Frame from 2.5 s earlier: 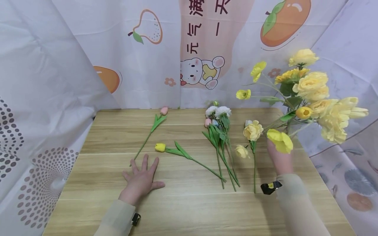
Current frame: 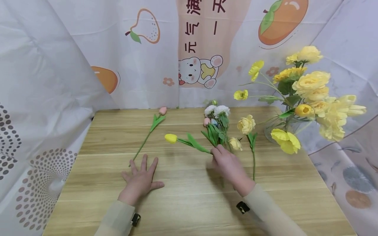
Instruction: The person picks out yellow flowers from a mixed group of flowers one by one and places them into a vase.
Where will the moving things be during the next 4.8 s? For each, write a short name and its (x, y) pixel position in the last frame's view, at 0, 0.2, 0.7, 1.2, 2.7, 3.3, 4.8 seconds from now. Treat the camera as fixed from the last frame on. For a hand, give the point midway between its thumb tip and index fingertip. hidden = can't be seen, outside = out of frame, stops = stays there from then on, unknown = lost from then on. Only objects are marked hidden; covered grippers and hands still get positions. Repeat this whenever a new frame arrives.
lemon-yellow tulip: (200, 147) (206, 150) (240, 140) (259, 132) (282, 116) (266, 124) (288, 114)
right hand: (219, 156) (228, 154) (269, 137) (283, 126) (299, 119) (282, 119) (304, 118)

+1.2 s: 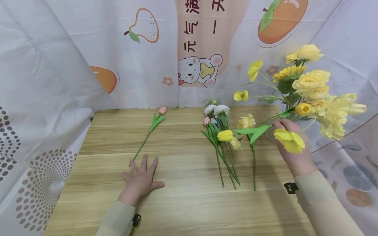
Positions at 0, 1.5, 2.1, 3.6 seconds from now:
lemon-yellow tulip: (259, 131) (282, 115) (266, 123) (288, 113)
right hand: (283, 125) (299, 118) (282, 118) (304, 117)

